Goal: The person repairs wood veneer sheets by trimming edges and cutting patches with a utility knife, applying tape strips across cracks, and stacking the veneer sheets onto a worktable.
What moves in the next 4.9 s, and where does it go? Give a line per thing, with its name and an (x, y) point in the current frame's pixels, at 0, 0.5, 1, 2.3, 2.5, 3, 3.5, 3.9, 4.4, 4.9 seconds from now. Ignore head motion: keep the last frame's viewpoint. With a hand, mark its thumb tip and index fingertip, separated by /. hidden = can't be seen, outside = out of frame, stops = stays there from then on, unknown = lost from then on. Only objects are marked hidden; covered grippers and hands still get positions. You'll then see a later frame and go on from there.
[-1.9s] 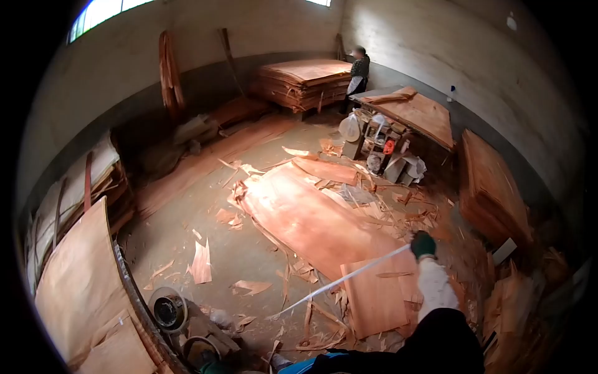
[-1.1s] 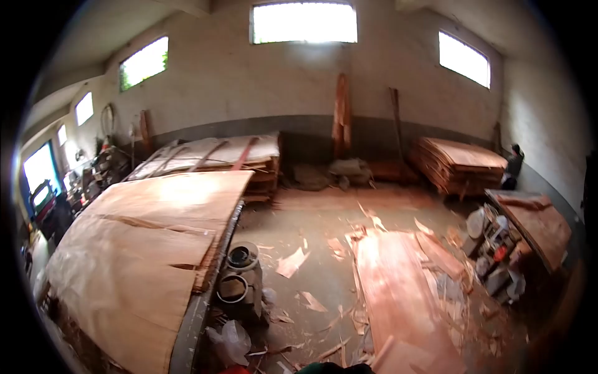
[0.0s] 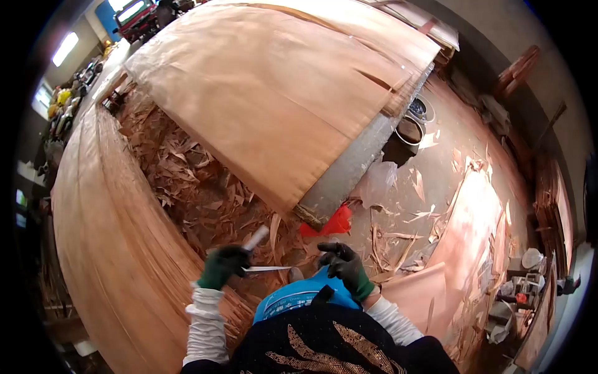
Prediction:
white perforated tape strip: (262, 268) (164, 191) (329, 128) (337, 139) (336, 139) (331, 140) (269, 135) (254, 107) (290, 93) (319, 86)
utility knife: hidden hidden hidden (369, 154) (370, 156) (368, 160) (323, 121) (361, 106) (400, 92) (401, 93)
left hand: (240, 258)/(244, 252) (154, 166)/(154, 161) (322, 132)/(322, 137) (332, 139)/(333, 137) (331, 140)/(333, 139) (317, 141)/(318, 138) (289, 104)/(287, 104) (266, 88)/(266, 90) (301, 80)/(302, 81) (333, 74)/(334, 77)
right hand: (330, 259)/(323, 248) (307, 194)/(302, 183) (343, 172)/(337, 156) (347, 142)/(348, 131) (348, 143)/(347, 131) (343, 150)/(341, 137) (295, 116)/(296, 108) (314, 96)/(312, 88) (398, 74)/(399, 76) (394, 88)/(397, 93)

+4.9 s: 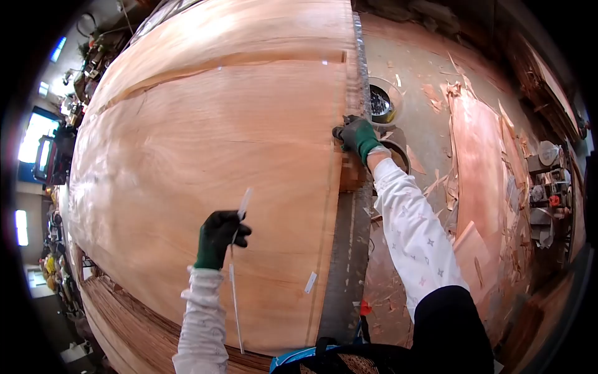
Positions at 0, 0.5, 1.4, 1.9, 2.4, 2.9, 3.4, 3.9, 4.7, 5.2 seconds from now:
white perforated tape strip: (233, 271) (283, 182) (233, 238) (186, 353) outside outside outside outside (60, 316) (271, 255)
utility knife: (349, 126) (346, 141) (341, 166) hidden hidden hidden hidden (144, 331) (86, 290) (77, 260)
left hand: (234, 220)/(239, 216) (290, 151)/(292, 154) (239, 160)/(233, 166) (138, 339)/(137, 331) outside outside outside outside (60, 317)/(58, 314) (59, 274)/(57, 271)
right hand: (335, 127)/(343, 126) (311, 148)/(295, 130) (305, 161)/(302, 156) (348, 165)/(341, 146) (304, 339)/(291, 326) (280, 346)/(272, 334) outside/(197, 370) (143, 333)/(146, 331) (85, 291)/(87, 290) (75, 259)/(77, 258)

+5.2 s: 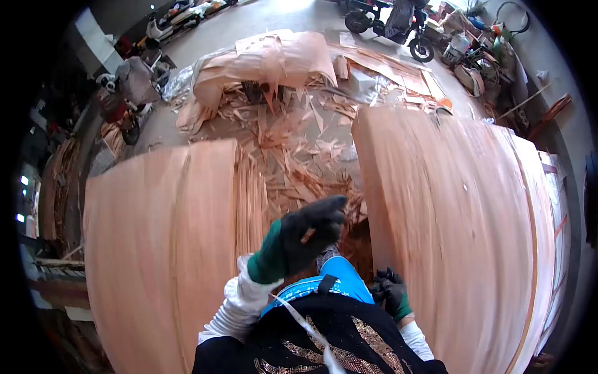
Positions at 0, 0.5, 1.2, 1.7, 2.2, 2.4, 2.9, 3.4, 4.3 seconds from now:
utility knife: (381, 285) (352, 120) hidden hidden hidden hidden hidden (328, 216) hidden
long reddish veneer patch: (271, 64) (271, 64) (271, 64) (271, 64) (272, 62) (272, 57) (312, 48) (486, 70) (416, 168)
left hand: (331, 234)/(336, 202) (272, 99)/(260, 101) (271, 70)/(256, 71) (266, 63)/(261, 65) (270, 70)/(258, 72) (271, 60)/(269, 63) (312, 21)/(314, 20) (450, 106)/(460, 112) (389, 140)/(405, 138)
right hand: (382, 277)/(380, 271) (353, 122)/(350, 116) (319, 96)/(321, 100) (323, 98)/(325, 103) (325, 109)/(328, 118) (323, 111)/(326, 120) (334, 125)/(337, 132) (332, 211)/(334, 214) (400, 221)/(417, 220)

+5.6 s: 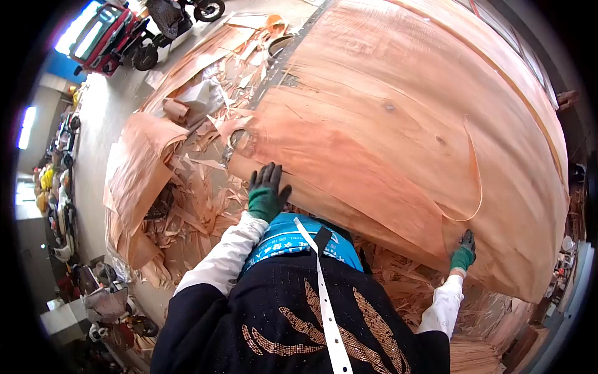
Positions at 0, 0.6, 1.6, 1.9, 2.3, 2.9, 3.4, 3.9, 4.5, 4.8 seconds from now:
utility knife: hidden hidden hidden hidden hidden (285, 115) (406, 160) (347, 156) (271, 155) (276, 153)
long reddish veneer patch: (346, 173) (333, 165) (353, 160) (334, 153) (312, 140) (333, 140) (337, 154) (353, 162) (317, 144) (321, 148)
thin curled veneer sliver: (478, 178) (477, 179) (484, 176) (482, 169) (470, 162) (463, 153) (487, 175) (486, 175) (455, 149) (456, 150)
left hand: (286, 188)/(277, 164) (256, 149)/(261, 151) (250, 149)/(254, 144) (249, 157)/(255, 144) (255, 142)/(252, 123) (266, 142)/(262, 118) (263, 144)/(262, 116) (261, 143)/(258, 118) (247, 142)/(261, 120) (247, 141)/(262, 120)
right hand: (461, 241)/(468, 231) (430, 240)/(430, 231) (424, 219)/(429, 209) (424, 221)/(427, 209) (373, 180)/(380, 160) (261, 121)/(257, 110) (379, 151)/(376, 145) (457, 234)/(457, 224) (248, 157)/(243, 153) (252, 155)/(247, 153)

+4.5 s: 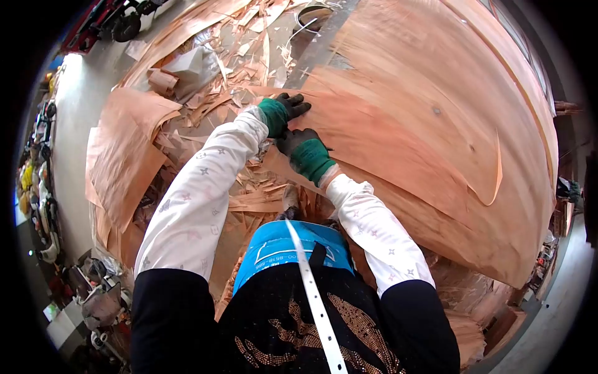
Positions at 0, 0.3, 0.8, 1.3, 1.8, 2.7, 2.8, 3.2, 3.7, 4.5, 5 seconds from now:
white perforated tape strip: (314, 299) (314, 299) (314, 299) (314, 299) (314, 299) (314, 299) (314, 299) (314, 299) (509, 283) (453, 239) (438, 221)
utility knife: (322, 150) (327, 148) (399, 178) (464, 218) (483, 230) (471, 231) (467, 226) hidden hidden (471, 253) (474, 254)
long reddish veneer patch: (369, 140) (372, 144) (399, 151) (411, 172) (405, 168) (391, 163) (390, 162) (383, 159) (362, 150) stops
thin curled veneer sliver: (499, 173) (499, 174) (507, 187) (520, 204) (518, 232) stops
left hand: (288, 130)/(307, 105) (287, 129)/(309, 105) (334, 132)/(347, 117) (362, 164)/(345, 133) (361, 164)/(344, 132) (361, 154)/(344, 135) (361, 155)/(343, 135) (361, 154)/(346, 136) (506, 309)/(510, 297) (469, 232)/(464, 229) (454, 192)/(449, 185)
right hand: (293, 150)/(285, 145) (297, 148)/(289, 145) (369, 171)/(365, 168) (447, 214)/(444, 211) (481, 230)/(488, 216) (472, 229)/(474, 222) (467, 226)/(468, 222) (459, 310)/(459, 308) (459, 269)/(459, 261) (463, 233)/(468, 223) (467, 226)/(471, 218)

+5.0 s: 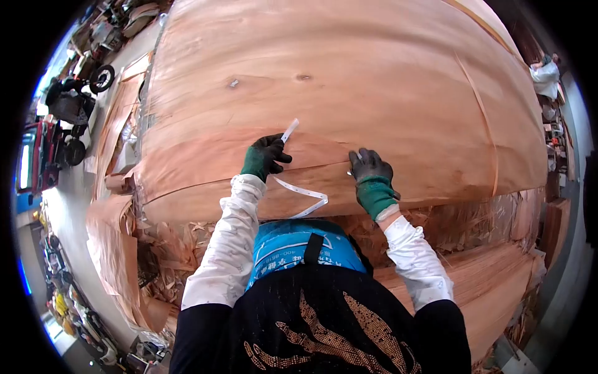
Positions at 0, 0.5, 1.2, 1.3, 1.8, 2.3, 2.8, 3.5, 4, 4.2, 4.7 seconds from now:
white perforated tape strip: (290, 186) (267, 196) (251, 219) (225, 229) (209, 150) (185, 195) (192, 202) (155, 166) (157, 152) (165, 153) (164, 162)
utility knife: (392, 194) (340, 154) (297, 188) (295, 189) (244, 145) (218, 165) (207, 184) (193, 163) (189, 156) (187, 154) (184, 148)
left hand: (284, 143)/(283, 139) (259, 164)/(258, 164) (234, 201)/(232, 198) (213, 197)/(210, 197) (193, 149)/(196, 151) (172, 203)/(175, 199) (172, 207)/(172, 198) (140, 177)/(144, 174) (142, 163)/(148, 161) (153, 158)/(158, 157) (150, 168)/(154, 163)
right hand: (354, 165)/(353, 152) (297, 147)/(289, 132) (257, 194)/(247, 180) (258, 196)/(246, 181) (211, 150)/(202, 139) (188, 175)/(178, 165) (185, 199)/(175, 194) (177, 172)/(169, 167) (172, 140)/(165, 126) (162, 154)/(149, 145) (163, 160)/(154, 154)

